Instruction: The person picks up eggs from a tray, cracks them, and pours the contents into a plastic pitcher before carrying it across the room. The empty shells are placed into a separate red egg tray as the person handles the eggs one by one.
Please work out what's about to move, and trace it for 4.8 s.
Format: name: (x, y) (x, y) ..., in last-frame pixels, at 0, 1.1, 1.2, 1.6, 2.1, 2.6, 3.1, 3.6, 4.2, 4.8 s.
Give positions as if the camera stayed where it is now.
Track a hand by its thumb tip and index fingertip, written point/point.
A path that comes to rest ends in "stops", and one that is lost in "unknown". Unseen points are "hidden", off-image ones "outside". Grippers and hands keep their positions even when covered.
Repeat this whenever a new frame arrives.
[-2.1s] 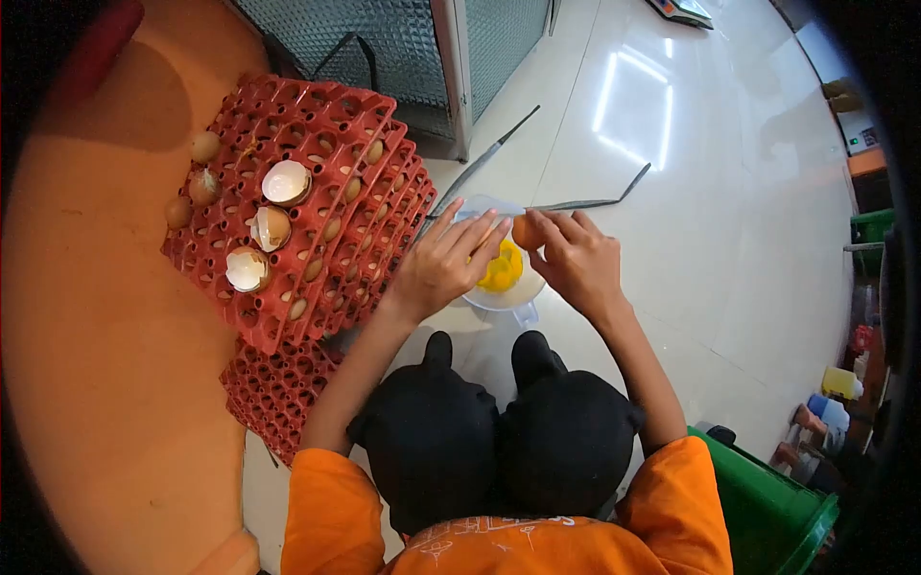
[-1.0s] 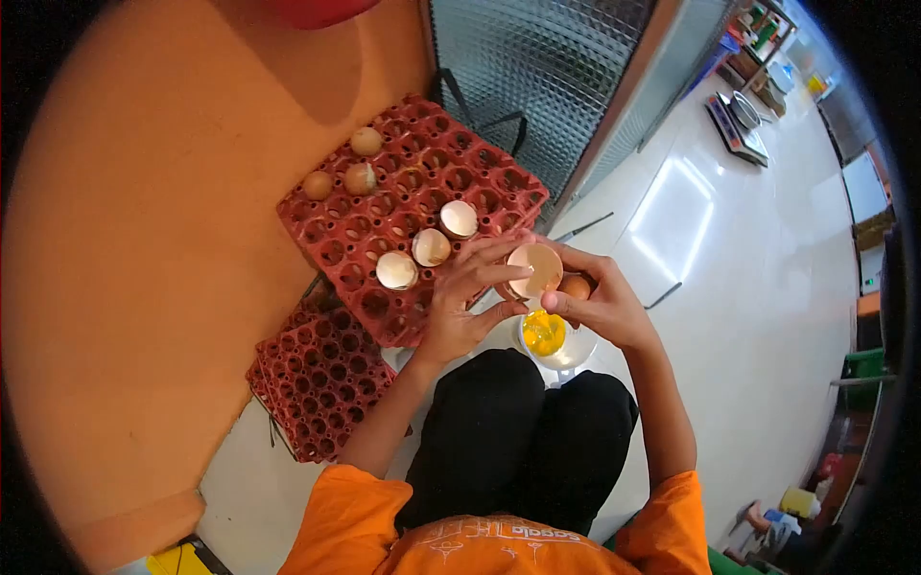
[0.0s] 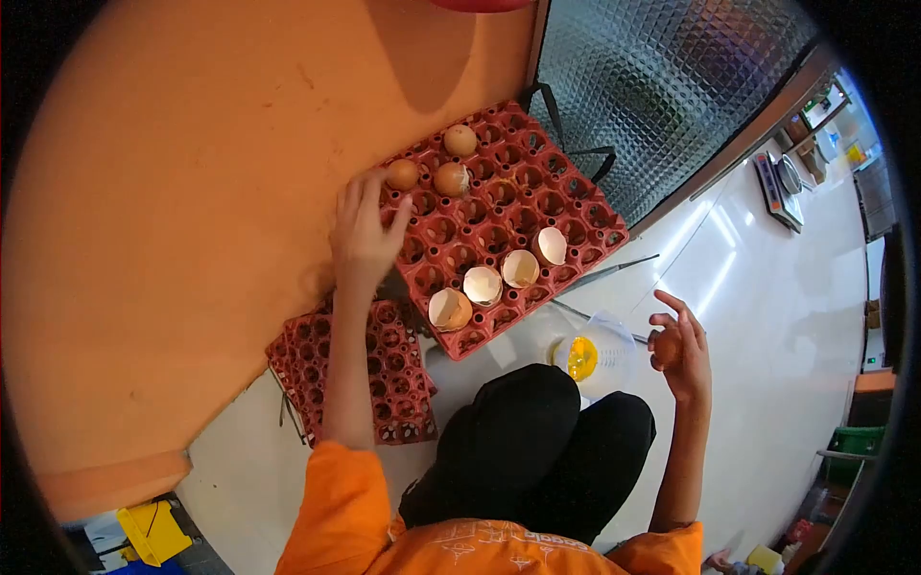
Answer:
dark brown egg: (666, 346) (689, 377) (688, 379) (687, 385) (677, 378) (672, 376) (684, 395) (685, 349) (636, 260) (633, 310)
brown egg: (401, 175) (409, 203) (408, 202) (393, 180) (292, 384) stops
red plastic egg tray: (492, 223) (492, 223) (492, 223) (492, 223) (496, 225) (501, 226) (501, 226) (497, 228) (487, 221) (466, 231)
left hand: (411, 200)/(387, 172) (457, 238)/(415, 172) (452, 236)/(415, 174) (422, 198)/(392, 155) (418, 213)/(398, 171) (411, 168)/(413, 132) (461, 191)/(443, 146) (398, 212)/(364, 195) (397, 260)/(402, 275) (337, 289)/(348, 270)
right hand: (684, 307)/(659, 294) (707, 349)/(683, 346) (707, 351)/(683, 349) (708, 355)/(682, 352) (697, 345)/(671, 345) (689, 344)/(666, 343) (704, 367)/(684, 364) (700, 311)/(677, 309) (626, 225)/(623, 214) (630, 270)/(622, 257)

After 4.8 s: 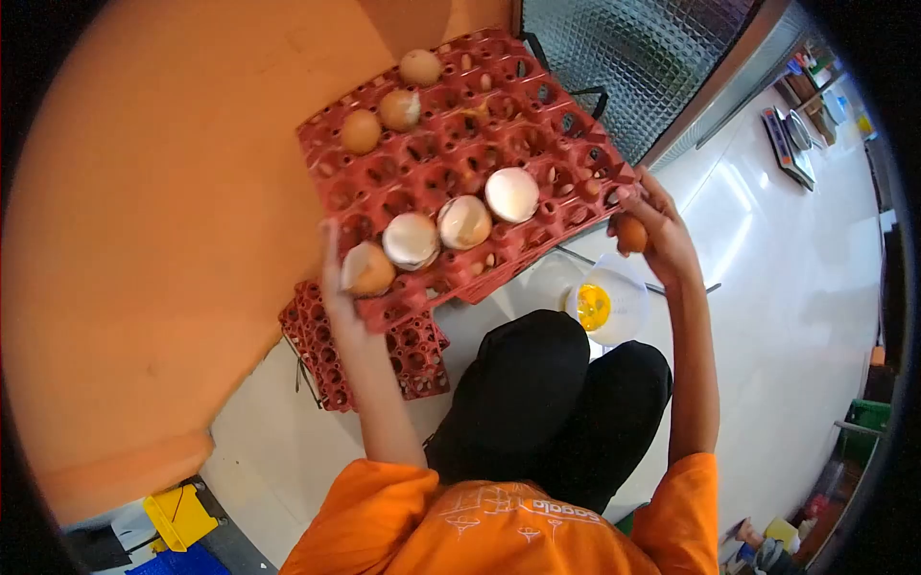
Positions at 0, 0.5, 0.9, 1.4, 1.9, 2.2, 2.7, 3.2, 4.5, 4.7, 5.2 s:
dark brown egg: (630, 233) (523, 337) (540, 321) (550, 291) (560, 259) (565, 240) (655, 309) (659, 295) (644, 304) stops
red plastic egg tray: (453, 165) (351, 309) (352, 337) (359, 326) (353, 320) (360, 317) stops
light brown egg: hidden (505, 236) (505, 236) (505, 236) (504, 238) (533, 219) (643, 257) (646, 283) (612, 281) (602, 285) (606, 296)
left hand: (328, 228)/(341, 213) (280, 406)/(267, 376) (320, 408)/(309, 389) (322, 394)/(311, 383) (305, 383)/(304, 374) (284, 374)/(272, 375) (657, 288)/(670, 232) (666, 295)/(665, 274) (624, 257)/(640, 269) (621, 258)/(632, 274) (638, 306)/(638, 289)
right hand: (622, 190)/(614, 180) (489, 355)/(498, 343) (507, 309)/(509, 310) (522, 254)/(505, 226) (518, 246)/(501, 221) (533, 238)/(537, 198) (671, 254)/(629, 266) (675, 280)/(660, 281) (666, 277)/(645, 291) (664, 276)/(642, 287) (668, 269)/(640, 285)

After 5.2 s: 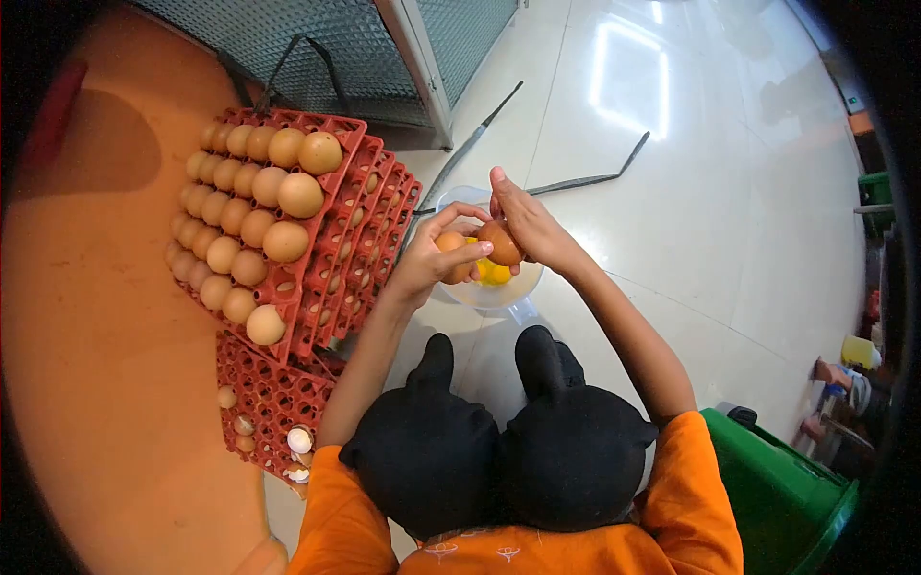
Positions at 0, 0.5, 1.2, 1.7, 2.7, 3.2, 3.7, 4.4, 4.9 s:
dark brown egg: (499, 243) (578, 226) (610, 238) (541, 208) (498, 216) (495, 229) hidden hidden (431, 226)
light brown egg: (452, 254) (529, 215) (570, 225) (505, 210) (464, 222) (449, 230) (472, 224) (467, 243) (390, 249)
left hand: (490, 248)/(488, 220) (583, 229)/(568, 207) (607, 247)/(591, 227) (535, 216)/(523, 198) (482, 225)/(474, 206) (472, 241)/(470, 216) (456, 254)/(462, 214) (450, 264)/(464, 233) (429, 252)/(418, 205)
right hand: (498, 171)/(492, 211) (585, 229)/(574, 206) (615, 248)/(618, 223) (536, 220)/(552, 199) (491, 230)/(503, 210) (509, 238)/(489, 212) (517, 242)/(492, 214) (526, 262)/(509, 230) (518, 225)/(510, 182)

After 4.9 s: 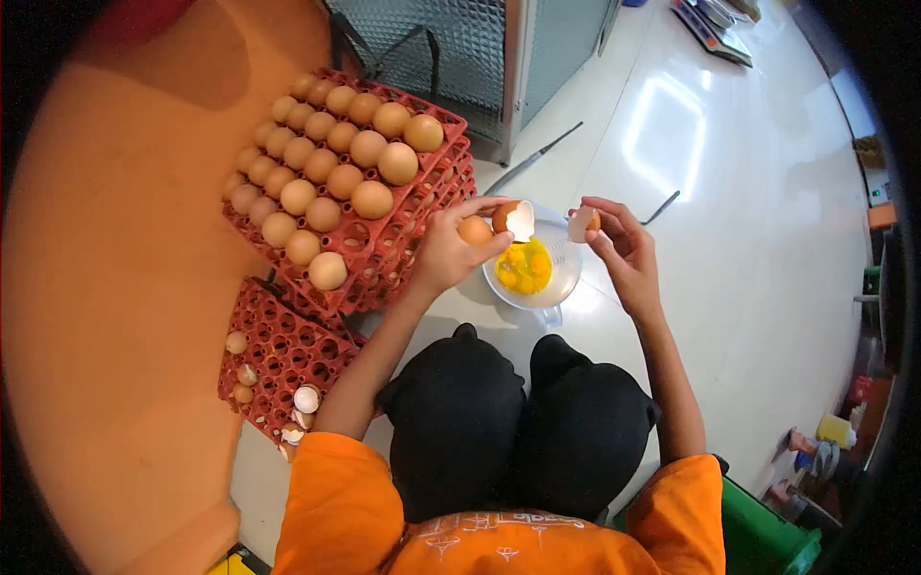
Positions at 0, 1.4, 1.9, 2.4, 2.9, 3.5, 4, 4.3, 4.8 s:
dark brown egg: (515, 220) (283, 403) stops
brown egg: (243, 392) (243, 392) (242, 391) (235, 289) (352, 234) stops
light brown egg: (475, 230) (260, 423) (242, 385) (216, 319) (232, 341) (251, 365) (249, 356) stops
left hand: (508, 241)/(505, 201) (270, 411)/(271, 403) (250, 401)/(232, 384) (249, 301)/(221, 277) (349, 264)/(333, 219) (219, 345)/(240, 339) (227, 349)/(237, 334) (236, 350)/(246, 336) (235, 350)/(243, 335)
right hand: (584, 236)/(583, 202) (560, 283)/(591, 225) (692, 270)/(716, 219) (698, 286)/(719, 235) (738, 301)/(751, 255) (351, 205)/(341, 193) (355, 244)/(326, 229) (365, 244)/(323, 224) (326, 168)/(316, 155)

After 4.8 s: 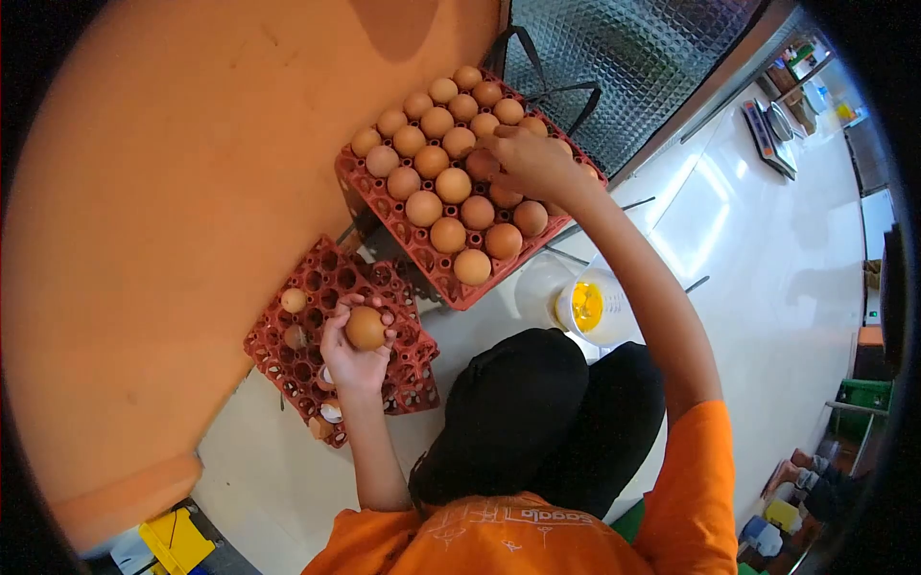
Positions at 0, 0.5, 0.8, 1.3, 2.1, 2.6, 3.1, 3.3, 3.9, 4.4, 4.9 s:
light brown egg: (364, 328) (368, 324) (409, 319) (621, 260) (617, 283) (611, 276) (606, 278) (607, 281) (606, 289) (605, 299) (601, 297)
brown egg: (482, 164) (480, 162) (540, 132) (685, 264) (669, 268) (637, 283) (630, 287) (631, 289) (631, 295) (631, 296) (625, 288)
left hand: (343, 315)/(355, 301) (344, 311)/(359, 301) (356, 281)/(406, 292) (619, 221)/(625, 239) (620, 255)/(623, 269) (634, 288)/(630, 270) (628, 293)/(623, 278) (628, 297)/(626, 280) (632, 302)/(624, 286) (627, 303)/(624, 286) (622, 290)/(617, 277)
right hand: (498, 173)/(490, 156) (485, 173)/(481, 142) (545, 148)/(540, 126) (676, 251)/(675, 243) (662, 254)/(663, 255) (662, 266)/(636, 275) (642, 293)/(634, 284) (638, 298)/(633, 287) (639, 302)/(633, 295) (639, 311)/(648, 285) (640, 306)/(635, 298)

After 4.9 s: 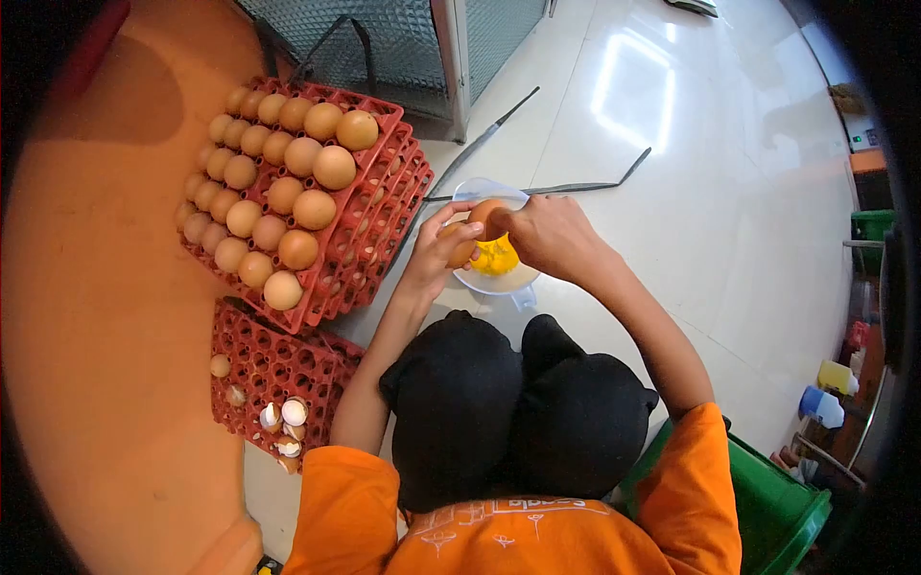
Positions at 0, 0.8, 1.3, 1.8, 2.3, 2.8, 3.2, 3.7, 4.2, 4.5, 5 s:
light brown egg: (458, 244) (457, 241) (457, 226) (467, 230) (465, 231) (461, 231) (453, 242) (438, 244) (422, 247) (323, 305) (233, 422)
brown egg: (488, 218) (486, 219) (492, 213) (490, 210) (488, 210) (497, 214) (490, 225) (479, 239) (455, 225) (373, 277) (240, 399)
left hand: (477, 226)/(477, 209) (479, 225)/(482, 205) (495, 229)/(483, 195) (496, 228)/(482, 192) (495, 229)/(480, 193) (485, 239)/(487, 199) (481, 250)/(488, 210) (470, 264)/(477, 230) (459, 252)/(454, 204) (376, 334)/(365, 237) (265, 430)/(222, 372)
right hand: (511, 235)/(503, 226) (496, 223)/(503, 208) (500, 226)/(510, 199) (499, 229)/(509, 199) (498, 227)/(508, 201) (522, 228)/(516, 202) (530, 229)/(513, 226) (527, 238)/(513, 234) (530, 229)/(523, 204) (472, 231)/(460, 185) (252, 402)/(231, 379)

